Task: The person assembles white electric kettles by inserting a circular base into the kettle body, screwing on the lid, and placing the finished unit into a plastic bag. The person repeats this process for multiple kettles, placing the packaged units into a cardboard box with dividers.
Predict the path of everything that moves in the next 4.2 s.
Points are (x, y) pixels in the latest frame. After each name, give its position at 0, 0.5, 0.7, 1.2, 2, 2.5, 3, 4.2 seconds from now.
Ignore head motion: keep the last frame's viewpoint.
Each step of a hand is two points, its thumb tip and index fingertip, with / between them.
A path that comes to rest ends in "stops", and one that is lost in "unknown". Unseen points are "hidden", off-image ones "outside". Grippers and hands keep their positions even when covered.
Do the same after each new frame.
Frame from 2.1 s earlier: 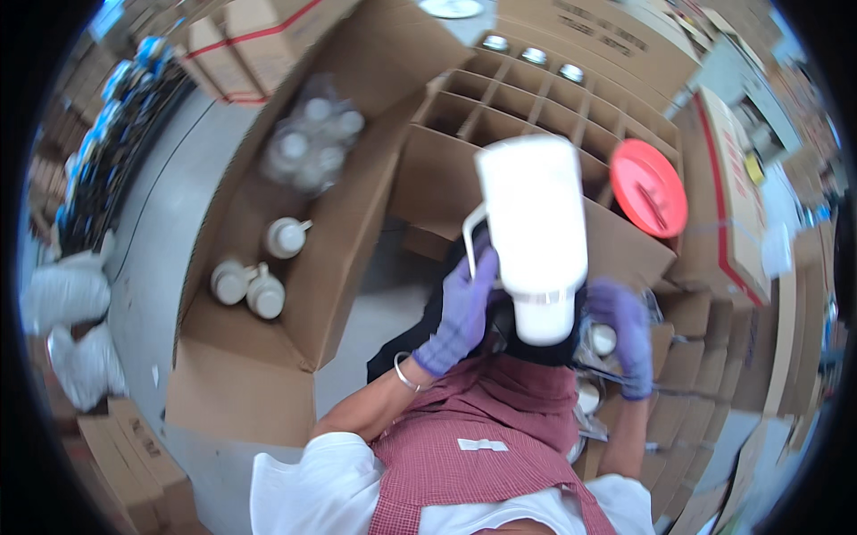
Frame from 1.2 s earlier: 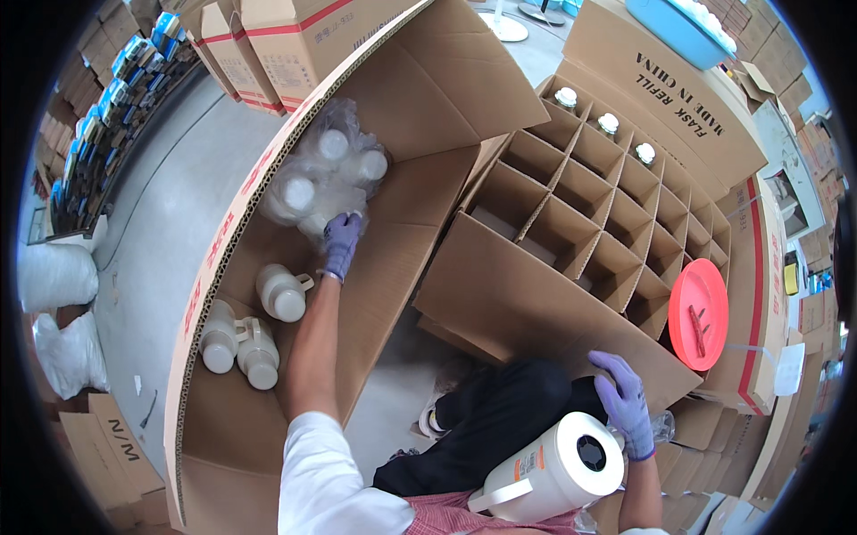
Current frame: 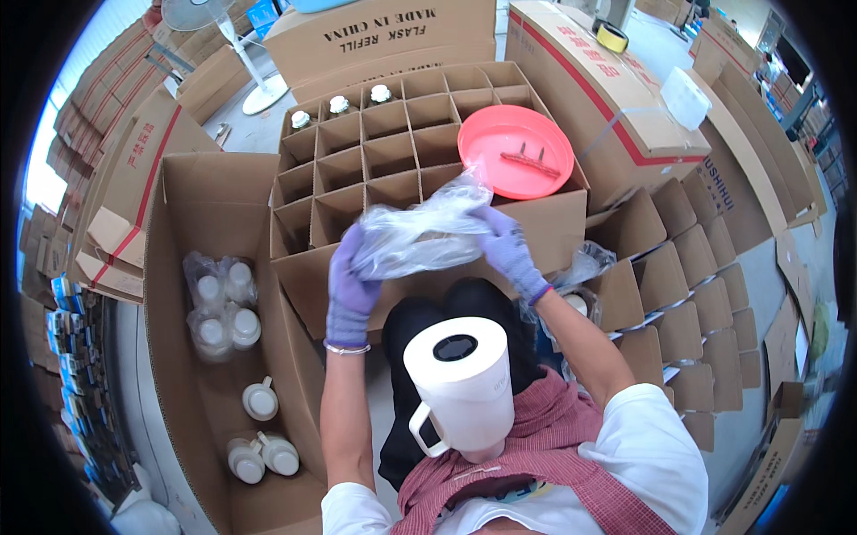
white flask with handle: (462, 385) (454, 395) (460, 385) (701, 295) hidden hidden hidden hidden
clear plastic bag: (422, 234) (478, 379) (468, 377) (701, 269) hidden hidden hidden hidden
white flask with handle: (212, 336) (212, 336) (212, 336) (212, 336) (212, 336) (212, 336) (212, 336) (435, 318)
left hand: (360, 229)/(376, 217) (405, 445)/(397, 419) (413, 422)/(387, 384) (642, 403)/(656, 383) (387, 340)/(393, 320) (247, 369)/(240, 370) (263, 322)/(247, 304) (394, 394)/(450, 385)
right hand: (475, 236)/(467, 207) (518, 442)/(512, 435) (506, 456)/(514, 418) (668, 371)/(698, 361) (713, 275)/(719, 267) (738, 281)/(745, 275) (733, 222)/(736, 205) (444, 267)/(433, 245)

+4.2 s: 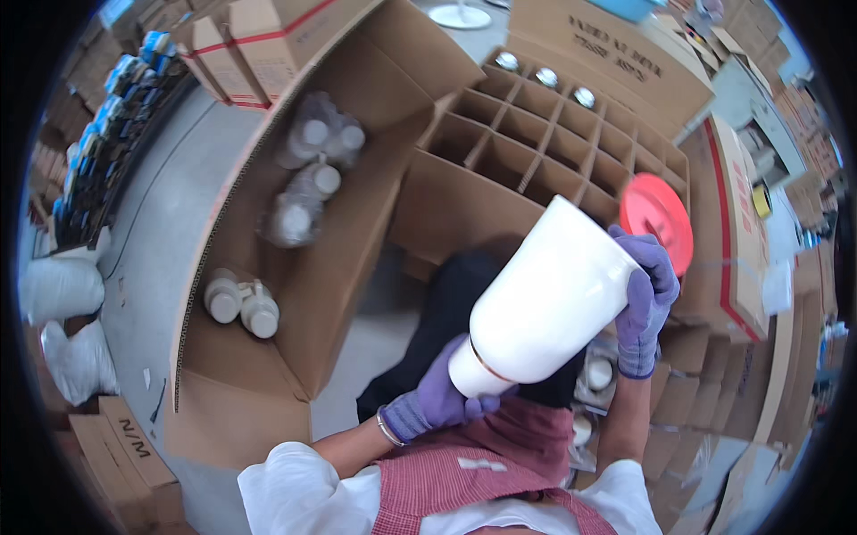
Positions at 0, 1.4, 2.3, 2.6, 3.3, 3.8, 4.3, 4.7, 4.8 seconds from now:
white flask with handle: (546, 301) (510, 387) (512, 378) (502, 377) (490, 368) stops
white cup lid: (477, 370) (662, 246) stops
round white base with black center: hidden (523, 374) (517, 343) (518, 343) (587, 179) (593, 184) stops
silver glass flask liner: (584, 98) (584, 98) (584, 98) (584, 98) (584, 98) (580, 106) (582, 171) (533, 291) (520, 314)
left hand: (468, 339)/(517, 362) (548, 273)/(562, 268) (437, 293)/(464, 274) (481, 358)/(497, 309) (532, 184)/(537, 150) (527, 186)/(526, 153) (525, 141)/(566, 161) (520, 255)/(524, 223) (508, 298)/(508, 251)
right hand: (628, 271)/(619, 249) (547, 404)/(549, 378) (574, 355)/(586, 333) (546, 375)/(556, 337) (586, 175)/(597, 167) (572, 106)/(581, 96) (586, 202)/(585, 165) (575, 365)/(592, 330) (567, 385)/(585, 353)

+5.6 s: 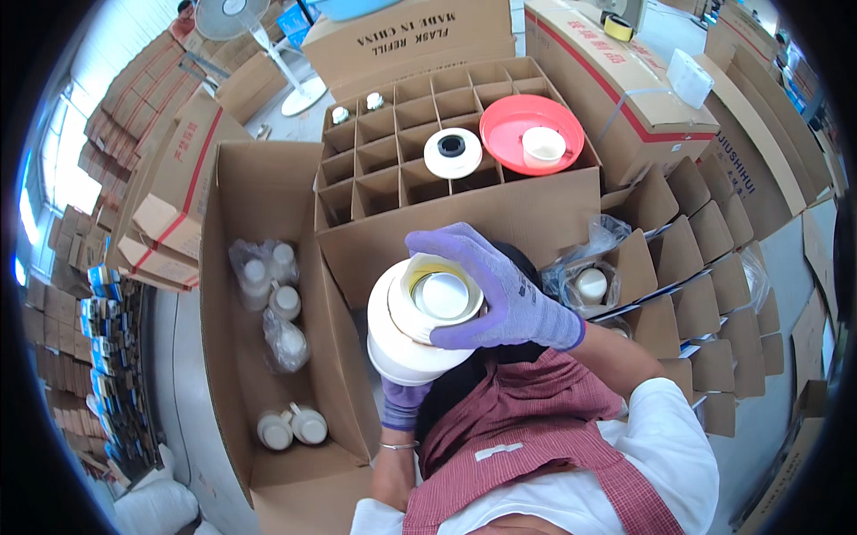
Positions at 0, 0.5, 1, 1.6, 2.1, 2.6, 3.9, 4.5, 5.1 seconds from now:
white flask with handle: (418, 321) (423, 308) (433, 304) (486, 373) (480, 364) (480, 364) (530, 380) (513, 384) (473, 357)
round white base with black center: (453, 151) (453, 151) (453, 151) (451, 151) (413, 219) (453, 320) (574, 351) (538, 362) (432, 263)
silver glass flask liner: (441, 294) (443, 262) (462, 284) (468, 317) (472, 341) stops
left hand: (441, 355)/(421, 318) (425, 341)/(416, 310) (412, 329)/(410, 305) (497, 348)/(472, 341) (401, 229)/(414, 201) (449, 353)/(458, 325) (484, 374)/(493, 364) (487, 354)/(491, 347) (396, 284)/(418, 267)
right hand: (433, 339)/(416, 238) (429, 300)/(424, 203) (445, 316)/(445, 229) (460, 176)/(450, 154) (430, 233)/(413, 195) (495, 243)/(485, 247) (569, 358)/(554, 313) (528, 369)/(512, 318) (482, 273)/(480, 218)

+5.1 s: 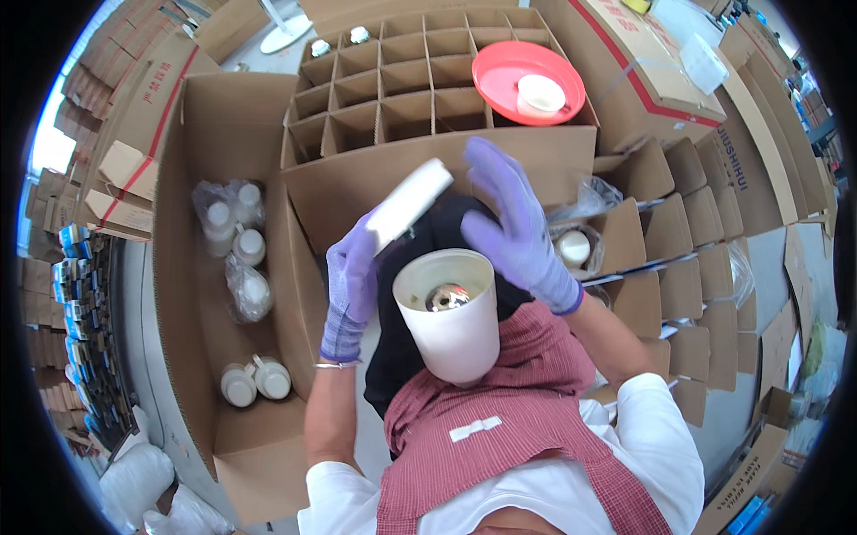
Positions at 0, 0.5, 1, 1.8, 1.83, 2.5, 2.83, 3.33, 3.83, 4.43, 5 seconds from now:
white flask with handle: (450, 318) (450, 318) (450, 318) (450, 318) (450, 318) (450, 318) (456, 332) (505, 355) (522, 322) (544, 285) (529, 265)
round white base with black center: (407, 206) (387, 176) (447, 210) (345, 152) (338, 145) (445, 274) (445, 307) (562, 336) (570, 312) (584, 272) (562, 249)
left hand: (365, 228)/(392, 210) (338, 227)/(385, 179) (456, 296)/(444, 205) (287, 221)/(355, 135) (339, 229)/(349, 137) (426, 318)/(448, 270) (443, 350)/(440, 283) (457, 323)/(456, 315) (465, 320)/(479, 294) (463, 269)/(475, 254) (447, 264)/(465, 239)
right hand: (465, 221)/(469, 158) (404, 221)/(412, 133) (447, 204)/(427, 187) (371, 180)/(361, 107) (377, 186)/(370, 115) (459, 214)/(443, 206) (431, 296)/(410, 279) (552, 348)/(548, 295) (540, 291)/(538, 258) (549, 257)/(543, 210) (538, 233)/(535, 191)

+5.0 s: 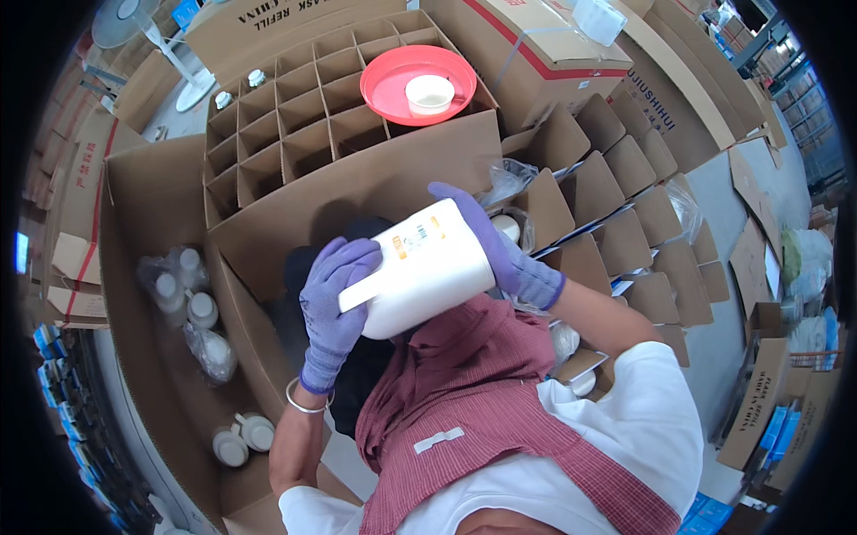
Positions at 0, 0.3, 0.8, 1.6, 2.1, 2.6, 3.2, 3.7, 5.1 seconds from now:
white flask with handle: (422, 270) (402, 288) (340, 242) (328, 165) (296, 168) (257, 204) (312, 284) (313, 302) (374, 317)
clear plastic bag: (210, 353) (210, 353) (210, 353) (210, 353) (210, 353) (210, 353) (210, 353) (210, 353) (203, 264)
white cup lid: (430, 95) (430, 95) (430, 95) (410, 198) (375, 203) (312, 286) hidden hidden hidden
round white base with black center: (475, 241) (456, 244) (346, 170) hidden hidden hidden (329, 261) (358, 279) (349, 292)
red pronged wrench: hidden hidden hidden (426, 89) (426, 89) (411, 91) (363, 122) (384, 282) (434, 97)
left hand: (362, 285)/(372, 258) (338, 263)/(357, 258) (290, 256)/(300, 238) (333, 214)/(339, 189) (349, 212)/(308, 197) (242, 248)/(250, 226) (267, 265)/(287, 263) (287, 262)/(302, 272) (204, 259)/(213, 250)
right hand: (446, 231)/(434, 191) (465, 312)/(415, 205) (416, 143)/(417, 99) (415, 178)/(437, 137) (406, 201)/(397, 183) (398, 129)/(395, 112) (344, 151)/(341, 147) (380, 281)/(363, 270) (302, 207)/(288, 186)

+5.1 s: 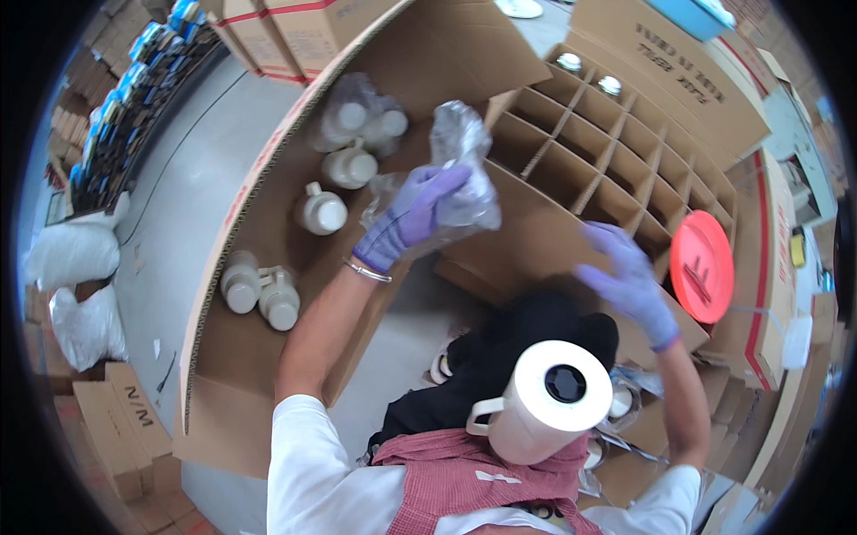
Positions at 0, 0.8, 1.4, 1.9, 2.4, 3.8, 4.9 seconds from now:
white flask with handle: (546, 404) (546, 404) (544, 407) (710, 416) (735, 472) hidden hidden
clear plastic bag: (453, 181) (614, 288) (620, 443) (740, 463) (736, 469) hidden hidden
white cup lid: hidden hidden (513, 464) (662, 472) (732, 495) hidden hidden
white flask with handle: (321, 211) (321, 211) (321, 211) (321, 211) hidden (336, 211) (593, 240)
left hand: (462, 181)/(475, 183) (533, 257)/(546, 253) (497, 382)/(504, 345) (606, 444)/(625, 434) (604, 389)/(610, 379) (337, 185)/(312, 175) (509, 278)/(500, 239)
right hand: (588, 266)/(590, 231) (630, 295)/(644, 269) (512, 482)/(550, 458) (663, 484)/(675, 464) (721, 494)/(743, 490) (729, 441)/(741, 425) (598, 348)/(615, 309)

